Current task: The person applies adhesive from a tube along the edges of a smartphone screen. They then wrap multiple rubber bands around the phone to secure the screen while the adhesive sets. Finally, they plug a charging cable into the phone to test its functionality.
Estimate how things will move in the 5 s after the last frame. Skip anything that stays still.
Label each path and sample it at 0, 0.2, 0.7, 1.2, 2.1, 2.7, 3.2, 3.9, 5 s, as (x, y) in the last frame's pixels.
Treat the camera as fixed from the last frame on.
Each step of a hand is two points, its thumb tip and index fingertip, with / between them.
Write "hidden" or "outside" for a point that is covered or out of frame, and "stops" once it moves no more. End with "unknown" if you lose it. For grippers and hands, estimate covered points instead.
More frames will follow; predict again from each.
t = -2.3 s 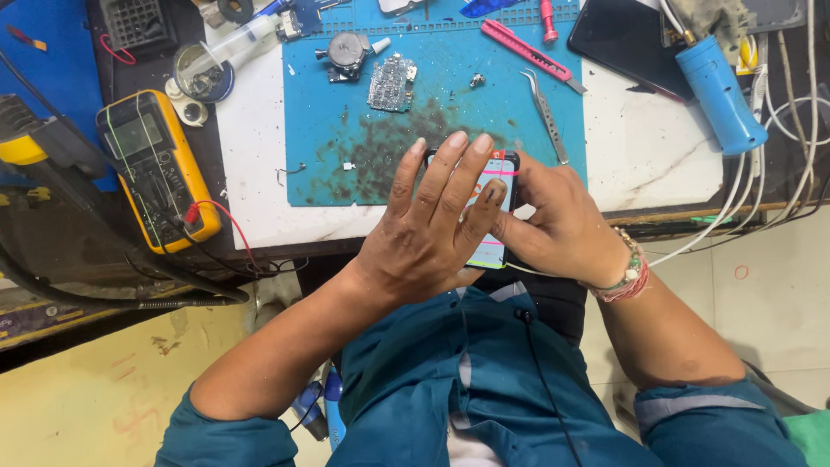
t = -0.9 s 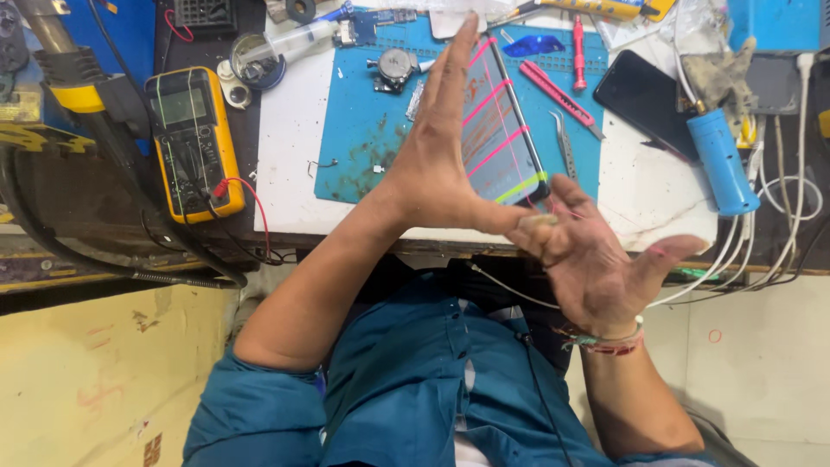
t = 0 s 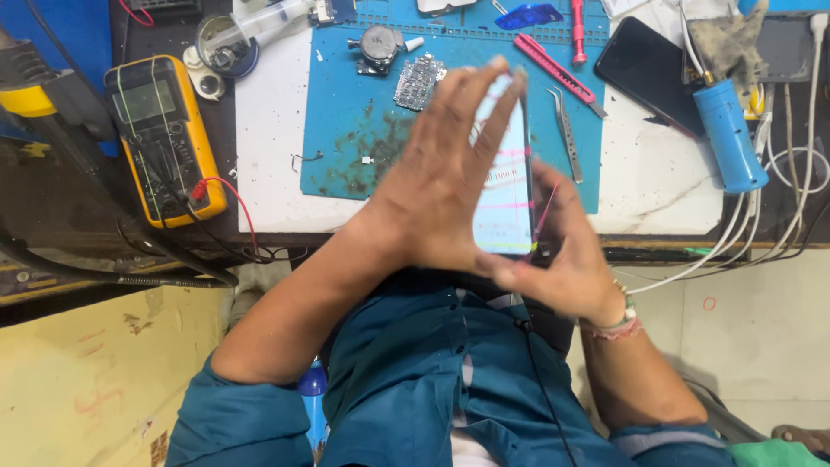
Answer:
smartphone with printed screen film: (501, 166) (518, 238) (508, 228) (494, 205) (469, 163) (484, 163) (491, 161) (491, 161) (501, 171)
pink rubber band: (547, 208) (573, 161) hidden hidden hidden hidden hidden hidden hidden
pink rubber band: hidden hidden hidden hidden hidden hidden hidden outside (612, 245)
pink rubber band: hidden hidden hidden hidden hidden hidden hidden (556, 2) (525, 57)
left hand: (509, 261)/(512, 84) (500, 296)/(561, 173) (500, 299)/(534, 160) (456, 181)/(469, 176) (487, 227)/(454, 187) (497, 235)/(449, 169) (492, 245)/(449, 183) (502, 269)/(504, 235) (502, 248)/(501, 89)
right hand: (500, 271)/(532, 162) (522, 232)/(550, 124) (556, 216)/(539, 207) (761, 266)/(745, 255) (625, 119)/(627, 120) (609, 116)/(612, 117) (640, 130)/(640, 130) (594, 0)/outside (584, 279)/(630, 187)

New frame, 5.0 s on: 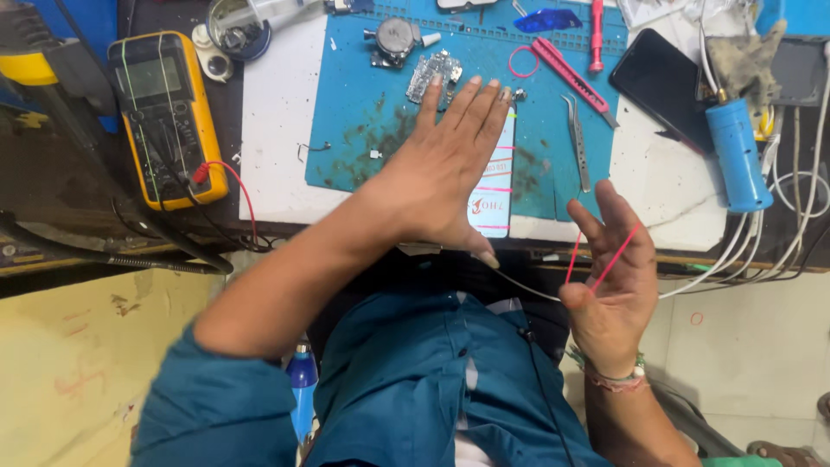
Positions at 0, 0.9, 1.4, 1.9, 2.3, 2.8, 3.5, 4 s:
smartphone with printed screen film: (493, 175) (493, 121) (509, 136) (511, 261) (489, 192) (387, 200) (401, 203) (406, 208)
white charging cable: (669, 294) (669, 294) (669, 294) (669, 294) (669, 294) (628, 299) (624, 288) (622, 288)
pink rubber band: (597, 259) (584, 272) (576, 279) (515, 260) (495, 214) (374, 211) (387, 213) (395, 219)
left hand: (489, 254)/(496, 94) (515, 225)/(458, 19) (522, 256)/(474, 26) (473, 314)/(567, 222) (482, 294)/(425, 137) (286, 203)/(371, 132) (301, 202)/(402, 138) (305, 207)/(418, 153)
right hand: (566, 293)/(618, 202) (541, 289)/(533, 307) (602, 275)/(556, 179) (546, 227)/(539, 210) (550, 213)/(521, 198) (487, 277)/(490, 278) (483, 291)/(473, 283) (481, 280)/(471, 277)

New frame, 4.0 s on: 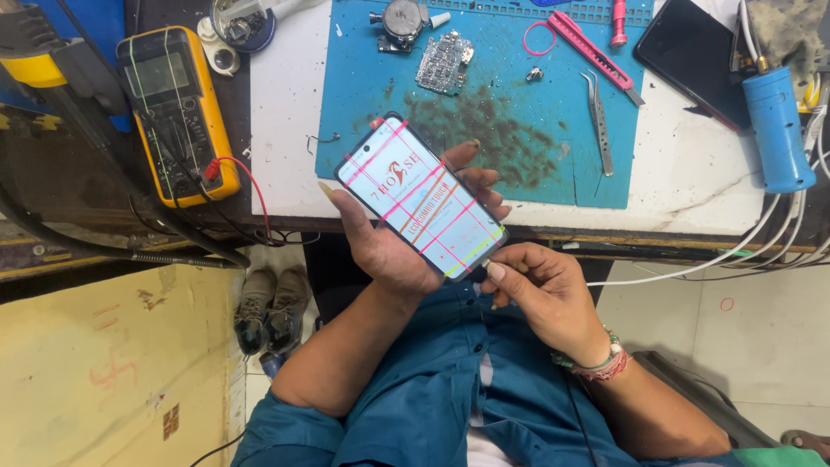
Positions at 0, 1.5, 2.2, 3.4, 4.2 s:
smartphone with printed screen film: (421, 197) (456, 208) (453, 210) (435, 194) (432, 203)
white charging cable: (648, 279) (635, 273) (629, 269) (640, 271) (645, 276)
pink rubber band: (411, 209) (442, 216) (440, 217) (423, 205) (420, 216)
left hand: (321, 196)/(434, 140) (378, 168)/(483, 145) (369, 175)/(500, 173) (351, 192)/(466, 159) (344, 203)/(469, 171)
right hand: (498, 271)/(488, 267) (524, 244)/(529, 246) (525, 241)/(527, 242) (454, 295)/(456, 280) (472, 304)/(461, 293)

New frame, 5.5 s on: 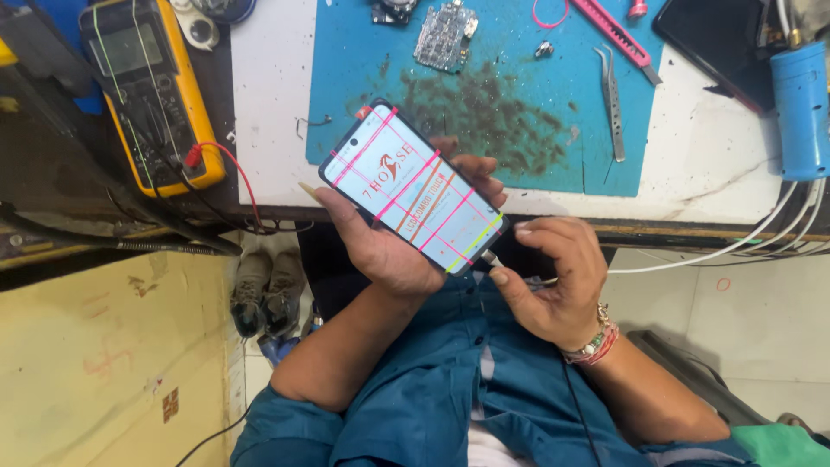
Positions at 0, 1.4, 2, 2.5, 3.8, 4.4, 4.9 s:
smartphone with printed screen film: (412, 187) (424, 190) (422, 189) (414, 187) (432, 172) (462, 118) (469, 114)
white charging cable: (655, 269) (650, 266) (647, 265) (646, 267) (590, 252) (599, 209) (597, 213)
pink rubber band: (402, 208) (413, 210) (412, 208) (404, 206) (421, 189) (449, 128) (454, 125)
left hand: (309, 190)/(444, 150) (317, 200)/(453, 160) (316, 200)/(452, 164) (309, 203)/(445, 161) (333, 189)/(465, 146) (362, 120)/(500, 100) (368, 101)/(510, 98)
right hand: (492, 267)/(528, 235) (485, 268)/(494, 262) (488, 266)/(496, 258) (485, 267)/(495, 257) (624, 192)/(614, 188) (620, 151)/(623, 150) (614, 145)/(615, 148)

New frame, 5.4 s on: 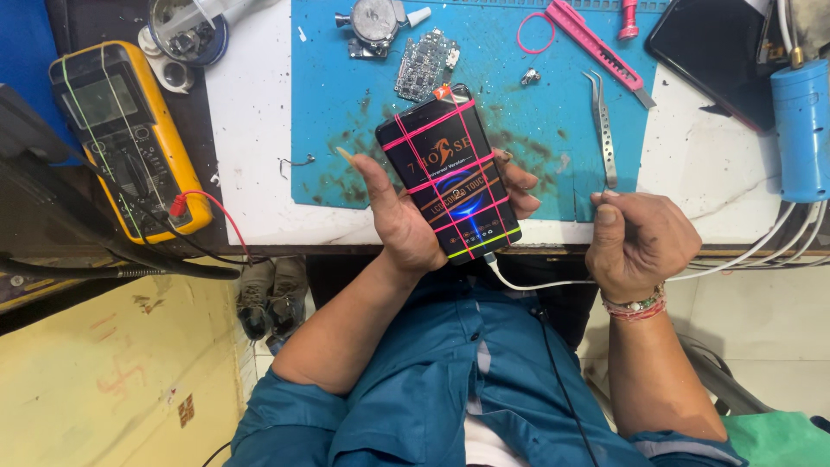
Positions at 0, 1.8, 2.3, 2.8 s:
white charging cable: (580, 283) (578, 286) (580, 290) (573, 311)
right hand: (603, 197)/(606, 196) (601, 198)/(605, 200) (602, 198)/(605, 199) (590, 215)/(617, 200)

